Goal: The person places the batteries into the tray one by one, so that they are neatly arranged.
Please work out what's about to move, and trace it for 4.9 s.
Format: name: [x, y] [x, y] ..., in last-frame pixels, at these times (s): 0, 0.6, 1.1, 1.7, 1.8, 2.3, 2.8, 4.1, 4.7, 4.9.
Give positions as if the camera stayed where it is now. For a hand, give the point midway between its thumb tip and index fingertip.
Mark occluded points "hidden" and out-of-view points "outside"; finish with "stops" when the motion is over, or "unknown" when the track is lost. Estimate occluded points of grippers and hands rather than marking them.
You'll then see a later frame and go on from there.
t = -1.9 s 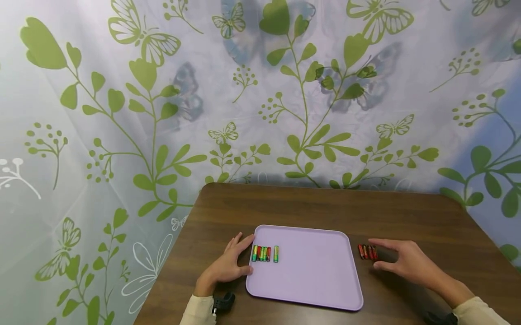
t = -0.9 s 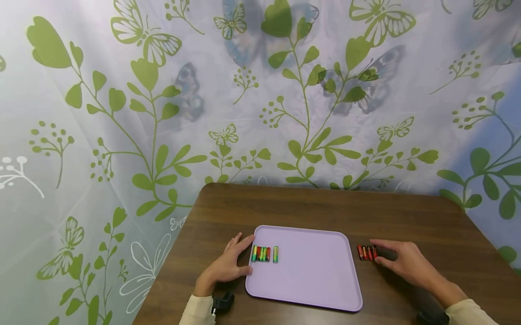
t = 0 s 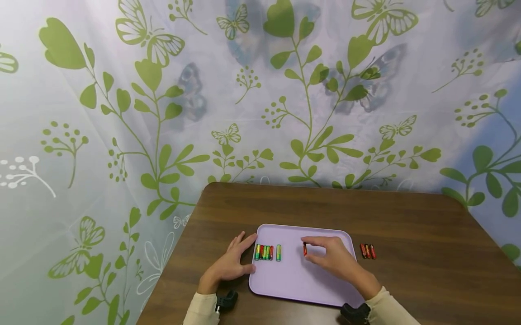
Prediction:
red and black battery: [305, 249] [283, 253] [279, 253] stops
red battery: [373, 252] [373, 252] [373, 252] [373, 252] [373, 252] [373, 252] [373, 252] [373, 251] [340, 242] [324, 241]
right hand: [309, 250] [284, 254] [279, 255] [287, 253] [291, 252] [324, 247] [354, 248] [375, 251] [343, 244] [327, 242]

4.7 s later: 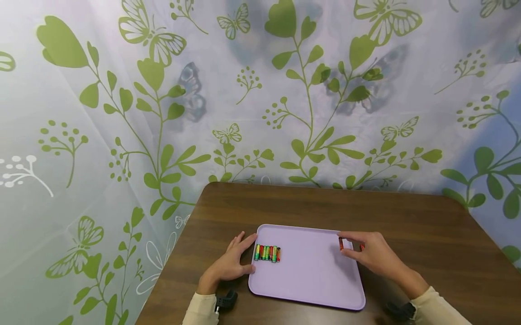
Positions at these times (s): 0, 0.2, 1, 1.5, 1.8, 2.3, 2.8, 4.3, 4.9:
red battery: [341, 244] [325, 243] [283, 255] stops
black and orange battery: [368, 252] [368, 252] [368, 252] [368, 252] [368, 252] [368, 252] [368, 252] [367, 253] [325, 253]
right hand: [343, 245] [328, 244] [285, 256] [283, 257] [292, 254] [322, 250] [353, 250] [369, 253] [327, 254]

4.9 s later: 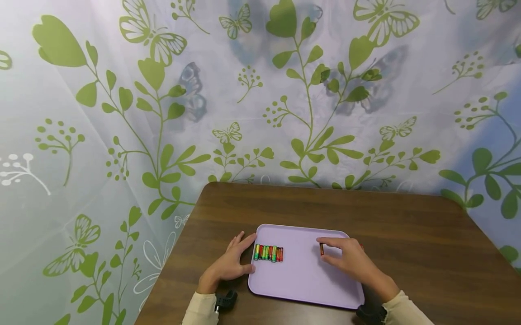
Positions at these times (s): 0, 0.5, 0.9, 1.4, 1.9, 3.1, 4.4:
black and orange battery: [322, 249] [292, 254] [286, 255] stops
red battery: [361, 250] [361, 250] [361, 250] [361, 250] [361, 250] [362, 251] [331, 249]
right hand: [324, 251] [294, 257] [286, 256] [285, 256] [301, 251] [364, 253] [333, 251]

